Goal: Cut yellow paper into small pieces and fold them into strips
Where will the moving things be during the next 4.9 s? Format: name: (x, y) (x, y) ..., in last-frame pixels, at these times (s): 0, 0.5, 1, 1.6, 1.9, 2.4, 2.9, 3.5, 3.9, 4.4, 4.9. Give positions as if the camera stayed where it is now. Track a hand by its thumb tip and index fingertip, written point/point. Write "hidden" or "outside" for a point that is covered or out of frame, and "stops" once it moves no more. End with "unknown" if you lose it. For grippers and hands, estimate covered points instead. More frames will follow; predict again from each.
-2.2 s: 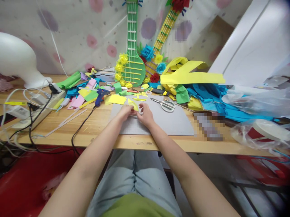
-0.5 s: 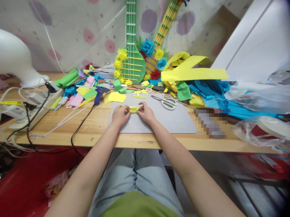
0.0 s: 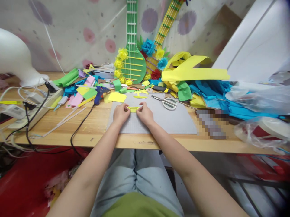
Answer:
left hand: (129, 110)/(129, 107) (128, 111)/(128, 106) (132, 111)/(131, 111) (124, 111)/(129, 107) (131, 105)/(129, 107) (132, 108)/(132, 108) (129, 112)/(133, 111) (134, 112)/(132, 111) (138, 111)/(135, 111) (140, 112)/(137, 114) (139, 114)/(137, 115)
right hand: (139, 111)/(139, 105) (138, 111)/(139, 105) (137, 111)/(138, 107) (140, 111)/(139, 107) (140, 111)/(137, 110) (140, 110)/(139, 105) (138, 112)/(136, 111) (137, 112)/(138, 111) (138, 107)/(141, 105) (139, 106)/(142, 105) (139, 105)/(143, 104)

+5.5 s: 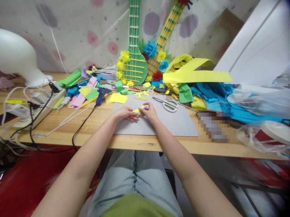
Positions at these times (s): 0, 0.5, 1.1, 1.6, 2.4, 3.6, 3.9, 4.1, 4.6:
left hand: (140, 114)/(138, 116) (142, 113)/(139, 115) (143, 114)/(139, 115) (143, 114)/(139, 116) (143, 111)/(139, 114) (140, 109)/(139, 111) (139, 109)/(135, 112) (141, 107)/(137, 108) (140, 111)/(136, 107)

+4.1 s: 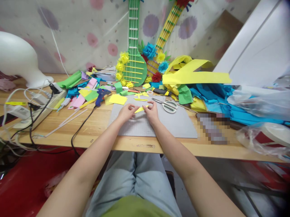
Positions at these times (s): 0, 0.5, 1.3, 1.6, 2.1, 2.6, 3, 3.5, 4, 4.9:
narrow folded yellow paper strip: (140, 110) (138, 109) (140, 101) stops
small yellow paper sheet: hidden hidden hidden (116, 99) (115, 100) (135, 109) (134, 111) stops
left hand: (140, 109)/(136, 109) (140, 112)/(136, 108) (135, 101)/(131, 96) (116, 103)/(116, 98) (110, 102)/(111, 99) (132, 114)/(134, 111) (130, 115)/(129, 108) (127, 111)/(125, 107) stops
right hand: (143, 106)/(148, 103) (141, 107)/(147, 103) (151, 105)/(155, 103) (150, 106)/(153, 104) (150, 107)/(153, 104) (144, 114)/(141, 102) (141, 114)/(140, 107) (140, 113)/(139, 106) (140, 112)/(141, 104) (141, 110)/(140, 106)

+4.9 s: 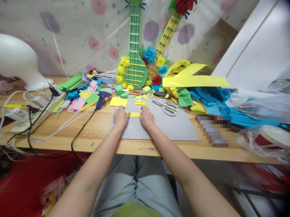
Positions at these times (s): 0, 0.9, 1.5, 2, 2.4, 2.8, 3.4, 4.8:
left hand: (128, 113)/(124, 109) (133, 114)/(131, 112) (134, 116)/(130, 113) (134, 116)/(131, 113) (134, 116)/(130, 112) (134, 116)/(130, 112) (124, 114)/(127, 111) (132, 118)/(134, 117)
right hand: (142, 113)/(141, 109) (141, 113)/(140, 111) (143, 115)/(141, 109) (144, 116)/(140, 110) (144, 116)/(140, 110) (139, 115)/(139, 109) (142, 116)/(139, 111) (142, 115)/(139, 118)

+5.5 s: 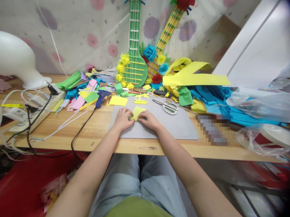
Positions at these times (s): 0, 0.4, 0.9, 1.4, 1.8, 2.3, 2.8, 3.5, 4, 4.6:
right hand: (139, 120)/(138, 120) (139, 118)/(138, 114) (139, 118)/(138, 114) (139, 118)/(138, 114) (145, 117)/(141, 110) (141, 120)/(136, 114) (139, 120)/(137, 116) (138, 118)/(137, 113) stops

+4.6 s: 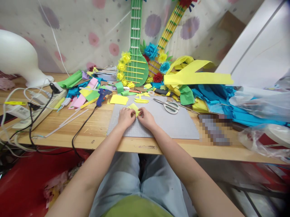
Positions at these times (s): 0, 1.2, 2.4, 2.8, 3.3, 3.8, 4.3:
left hand: (135, 115)/(135, 115) (127, 115)/(133, 113) (131, 108)/(133, 106) (129, 112)/(130, 109) (132, 106)/(134, 104) (126, 111)/(132, 107) (127, 112)/(132, 106)
right hand: (139, 117)/(138, 111) (142, 115)/(140, 110) (145, 114)/(142, 109) (136, 116)/(136, 110) (141, 106)/(137, 103) (141, 109)/(138, 107) (138, 114)/(135, 111)

